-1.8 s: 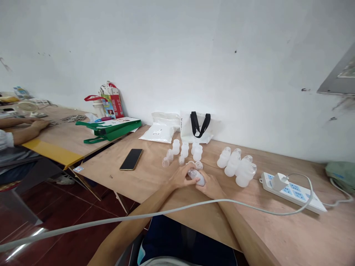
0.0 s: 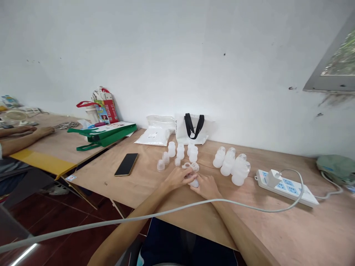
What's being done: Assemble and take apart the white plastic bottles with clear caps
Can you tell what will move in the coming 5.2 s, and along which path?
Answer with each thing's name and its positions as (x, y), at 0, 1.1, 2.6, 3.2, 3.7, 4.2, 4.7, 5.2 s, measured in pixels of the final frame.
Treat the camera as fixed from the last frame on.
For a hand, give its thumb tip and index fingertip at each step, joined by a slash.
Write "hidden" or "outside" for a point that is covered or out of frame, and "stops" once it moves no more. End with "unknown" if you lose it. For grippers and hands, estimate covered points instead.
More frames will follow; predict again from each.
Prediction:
white plastic bottle: (195, 183) (196, 182) (196, 178) (199, 175) (210, 164) (205, 157) (199, 151) (199, 151)
white screw collar ring: (192, 177) (191, 179) (193, 173) (193, 171) (188, 167) (189, 168) (189, 170) (192, 173)
clear silicone nipple: hidden (185, 180) hidden hidden (184, 168) (185, 168) (186, 171) (188, 171)
left hand: (196, 177)/(192, 177) (195, 188)/(191, 179) (194, 175)/(193, 174) (196, 176)/(190, 173) (192, 170)/(184, 169) (192, 169)/(187, 169) (194, 172)/(188, 173) (191, 172)/(189, 176)
right hand: (193, 183)/(193, 178) (191, 186)/(193, 180) (193, 178)/(196, 174) (195, 177)/(198, 173) (205, 165)/(210, 159) unknown

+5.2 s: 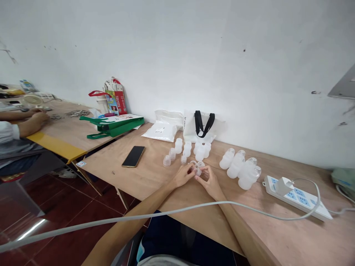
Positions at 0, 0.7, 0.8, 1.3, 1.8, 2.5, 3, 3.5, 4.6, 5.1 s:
white screw collar ring: (198, 171) (206, 168) (205, 167) (198, 166) (199, 162) (193, 162) stops
clear silicone nipple: (194, 169) (182, 160) (182, 159) (183, 156) (182, 166) (181, 168) (183, 157) stops
left hand: (197, 170)/(194, 173) (188, 160)/(182, 163) (186, 158)/(182, 161) (184, 155)/(182, 158) (185, 166)/(182, 169) (184, 168)/(181, 167) (184, 155)/(182, 155) (186, 154)/(185, 154) stops
right hand: (196, 176)/(200, 172) (202, 169)/(208, 163) (202, 168)/(207, 162) (197, 167)/(194, 162) (199, 168)/(193, 161) (192, 164)/(192, 163) stops

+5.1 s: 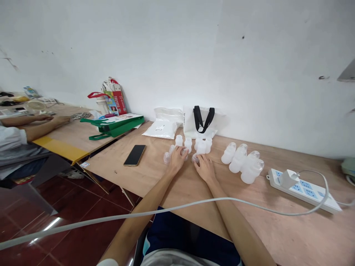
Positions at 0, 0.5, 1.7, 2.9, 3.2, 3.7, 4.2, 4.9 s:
white plastic bottle: (229, 154) (229, 154) (216, 148) (197, 168) (201, 172) (199, 171) (202, 166) (205, 166)
clear bottle cap: (233, 146) (233, 146) hidden hidden (195, 167) (194, 168) (195, 159) (194, 176)
white screw collar ring: (196, 158) (197, 158) (204, 162) stops
white screw collar ring: hidden hidden hidden hidden hidden (196, 169) (198, 162) (192, 173)
left hand: (187, 150)/(187, 149) (187, 153)/(186, 151) (188, 154)/(190, 156) (195, 158)/(192, 166) (199, 164)/(197, 166) (195, 160)/(191, 168) (190, 155)/(190, 169) (198, 159)/(198, 163)
right hand: (196, 161)/(195, 159) (196, 160)/(196, 156) (215, 148)/(214, 139) (203, 173)/(196, 164) (200, 174)/(199, 166) (201, 174)/(200, 166) (201, 171)/(202, 164) (200, 168)/(202, 163)

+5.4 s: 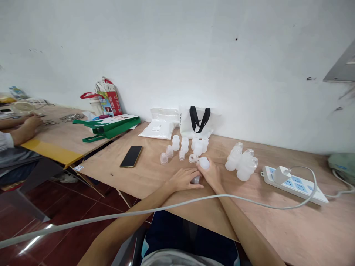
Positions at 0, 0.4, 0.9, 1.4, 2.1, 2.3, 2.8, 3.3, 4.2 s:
white plastic bottle: (205, 164) (215, 157) (208, 149) stops
clear bottle cap: (195, 180) (189, 163) (195, 163) (190, 162) (191, 165) (191, 164) (191, 165) (193, 164) (194, 162)
white screw collar ring: (190, 166) (190, 161) (199, 163) (193, 163) (195, 167) (195, 167) (196, 166) (199, 164) (198, 163)
left hand: (203, 186)/(201, 178) (195, 168)/(190, 158) (200, 169)/(198, 159) (194, 161)/(193, 161) (199, 167)/(194, 168) (199, 167)/(194, 167) (199, 168)/(195, 168) (198, 170)/(196, 163) (198, 165)/(197, 163)
right hand: (198, 164)/(202, 161) (210, 158)/(217, 153) (211, 154)/(212, 148) (194, 169)/(194, 170) (196, 170)/(200, 175) (197, 170)/(200, 175) (198, 171)/(201, 176) (198, 170)/(200, 174) (199, 166)/(197, 169)

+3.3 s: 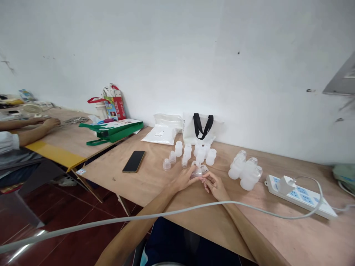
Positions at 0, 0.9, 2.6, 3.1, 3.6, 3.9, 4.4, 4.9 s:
clear bottle cap: (197, 171) (198, 169) (191, 166) (168, 159) stops
white screw collar ring: (202, 171) (202, 170) (213, 167) (212, 170) (214, 169) (208, 172) (205, 173) (210, 170)
clear silicone nipple: hidden hidden hidden hidden (215, 169) (206, 169) (202, 172) (193, 165)
left hand: (201, 178)/(200, 170) (202, 172)/(201, 169) (197, 170)/(194, 165) (172, 159)/(167, 160) unknown
right hand: (202, 178)/(203, 181) (203, 173)/(200, 176) (216, 173)/(216, 164) (214, 173)/(214, 169) (211, 170)/(214, 166) (208, 174)/(207, 165) (206, 176)/(202, 167) (207, 172)/(208, 165)

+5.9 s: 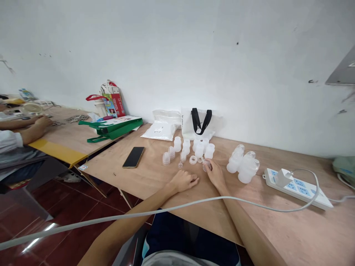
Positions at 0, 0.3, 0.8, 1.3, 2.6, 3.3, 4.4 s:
white plastic bottle: (234, 163) (234, 163) (229, 161) (211, 167) (209, 169) (207, 169) (205, 176)
clear bottle cap: (239, 152) (239, 152) (221, 157) (204, 162) (163, 148) (166, 152) (166, 152)
left hand: (198, 179)/(192, 184) (208, 176)/(204, 177) (209, 173)/(205, 176) (207, 167)/(203, 163) (168, 149)/(162, 154) (182, 151)/(180, 157) (201, 177)/(199, 176)
right hand: (206, 163)/(204, 160) (215, 161)/(213, 154) (231, 158)/(229, 150) (209, 168)/(206, 158) (202, 168)/(205, 165) (202, 169)/(204, 166) (204, 178)/(204, 173)

